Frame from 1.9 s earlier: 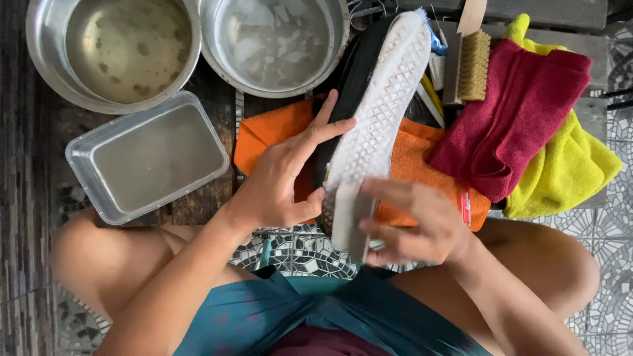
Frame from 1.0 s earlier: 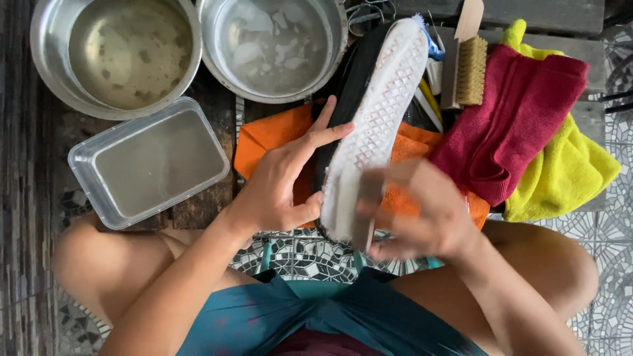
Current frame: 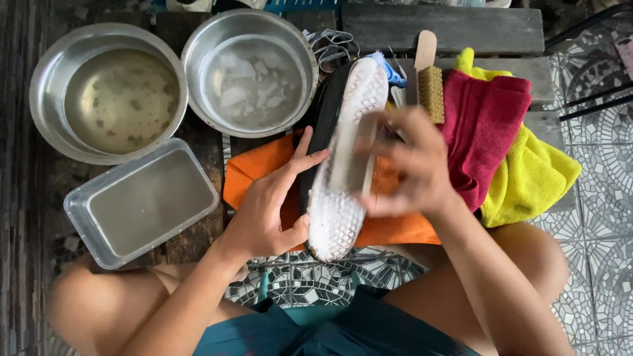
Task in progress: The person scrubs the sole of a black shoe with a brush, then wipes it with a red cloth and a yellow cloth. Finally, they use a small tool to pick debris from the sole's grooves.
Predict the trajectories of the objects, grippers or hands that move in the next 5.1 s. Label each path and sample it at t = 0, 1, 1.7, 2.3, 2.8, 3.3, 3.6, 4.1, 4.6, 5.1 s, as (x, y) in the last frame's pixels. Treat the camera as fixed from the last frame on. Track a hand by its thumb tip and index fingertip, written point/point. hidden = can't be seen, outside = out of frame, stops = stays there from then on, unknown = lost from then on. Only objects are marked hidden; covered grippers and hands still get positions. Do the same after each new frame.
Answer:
wooden brush with white bristles: (354, 156) (365, 113) (360, 105) (361, 133) (364, 129) (371, 120) (371, 102) (368, 117) (369, 139) (360, 196)
right hand: (355, 192)/(359, 148) (354, 155)/(365, 97) (350, 146)/(360, 86) (350, 176)/(349, 117) (349, 173)/(358, 114) (369, 161)/(376, 101) (364, 145)/(379, 84) (362, 156)/(377, 99) (361, 183)/(373, 123) (372, 236)/(365, 183)

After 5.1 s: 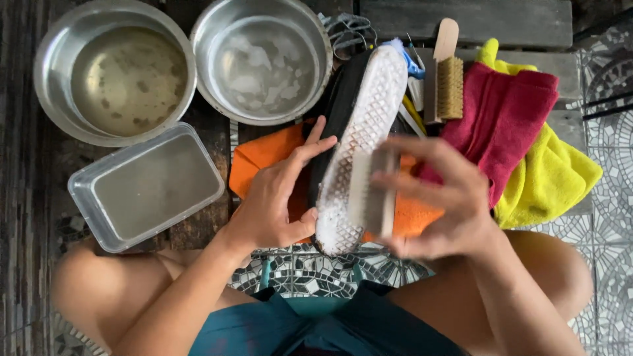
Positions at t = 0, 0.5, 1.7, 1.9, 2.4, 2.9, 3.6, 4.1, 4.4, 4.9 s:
wooden brush with white bristles: (372, 192) (360, 202) (369, 202) (362, 209) (373, 232) (367, 174) (354, 215) (351, 192) (341, 215) (342, 214)
right hand: (382, 234)/(377, 179) (367, 250)/(361, 195) (370, 239)/(379, 194) (361, 250)/(361, 205) (377, 282)/(370, 223) (362, 221)/(376, 162) (355, 250)/(355, 209) (349, 231)/(360, 184) (343, 251)/(348, 209) (344, 248)/(347, 208)

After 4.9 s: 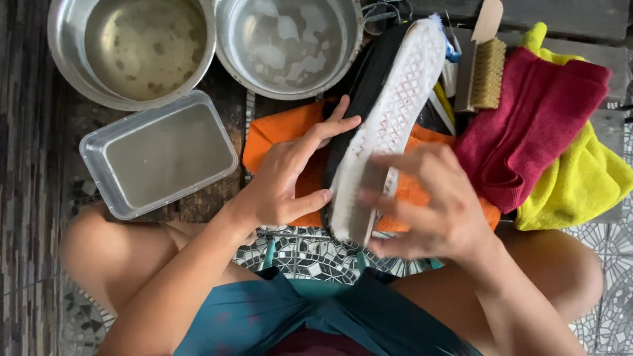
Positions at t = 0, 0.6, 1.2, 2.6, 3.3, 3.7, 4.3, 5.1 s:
wooden brush with white bristles: (358, 200) (353, 234) (355, 213) (364, 193) (370, 226) (383, 218) (383, 221) (356, 230)
right hand: (357, 235)/(364, 194) (364, 273)/(354, 235) (351, 246)/(360, 215) (347, 239)/(346, 189) (374, 267)/(370, 238) (377, 257)/(380, 224) (377, 255)/(384, 231) (353, 267)/(347, 240)

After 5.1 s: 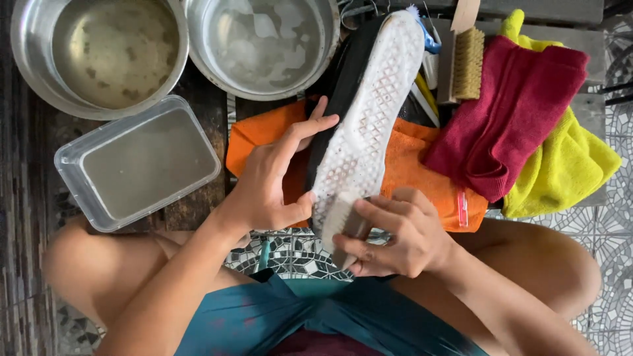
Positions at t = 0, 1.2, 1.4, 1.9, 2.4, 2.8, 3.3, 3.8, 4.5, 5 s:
wooden brush with white bristles: (346, 229) (391, 136) (445, 41) (431, 28) (393, 91) (369, 152) (376, 175) (367, 198) (400, 105) (368, 189)
right hand: (345, 267)/(337, 240) (391, 174)/(393, 138) (403, 73)/(443, 35) (386, 59)/(429, 16) (365, 121)/(386, 83) (356, 183)/(370, 147) (388, 223)/(379, 172) (360, 234)/(354, 208) (372, 151)/(396, 106) (359, 234)/(358, 196)

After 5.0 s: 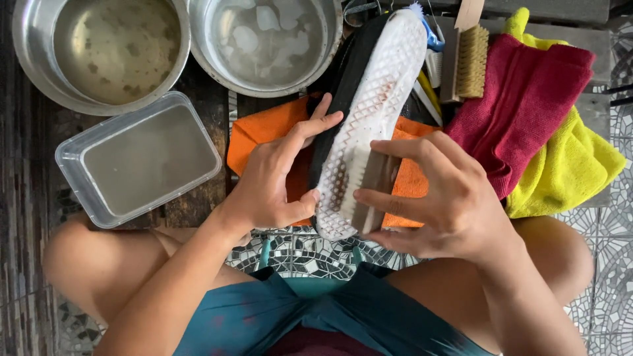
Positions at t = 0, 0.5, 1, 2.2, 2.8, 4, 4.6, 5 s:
wooden brush with white bristles: (369, 188) (384, 137) (376, 161) (353, 199) (365, 157) (376, 167) (387, 149) (370, 195)
right hand: (359, 233)/(359, 194) (383, 182)/(385, 125) (371, 187)/(383, 157) (357, 235)/(354, 202) (368, 201)/(370, 151) (356, 203)/(372, 167) (363, 175)/(371, 139) (351, 227)/(352, 184)

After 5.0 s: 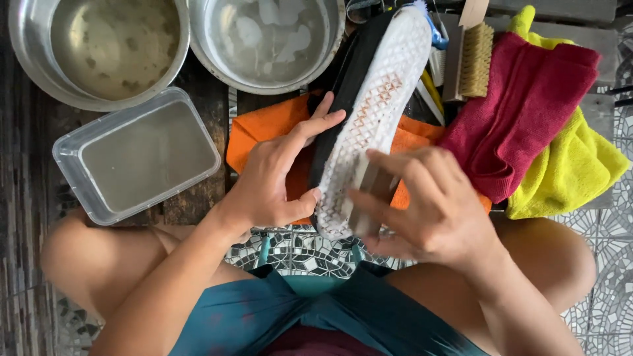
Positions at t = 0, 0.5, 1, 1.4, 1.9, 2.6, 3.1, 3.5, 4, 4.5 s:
wooden brush with white bristles: (370, 195) (389, 120) (388, 139) (420, 137) (428, 98) (373, 180) (393, 127) (382, 197) (416, 179) (410, 179)
right hand: (351, 227)/(352, 183) (381, 170)/(389, 108) (376, 188)/(391, 134) (432, 167)/(428, 113) (442, 102)/(438, 85) (374, 231)/(382, 173) (380, 173)/(403, 122) (384, 237)/(383, 186) (415, 216)/(433, 182) (404, 215)/(414, 180)

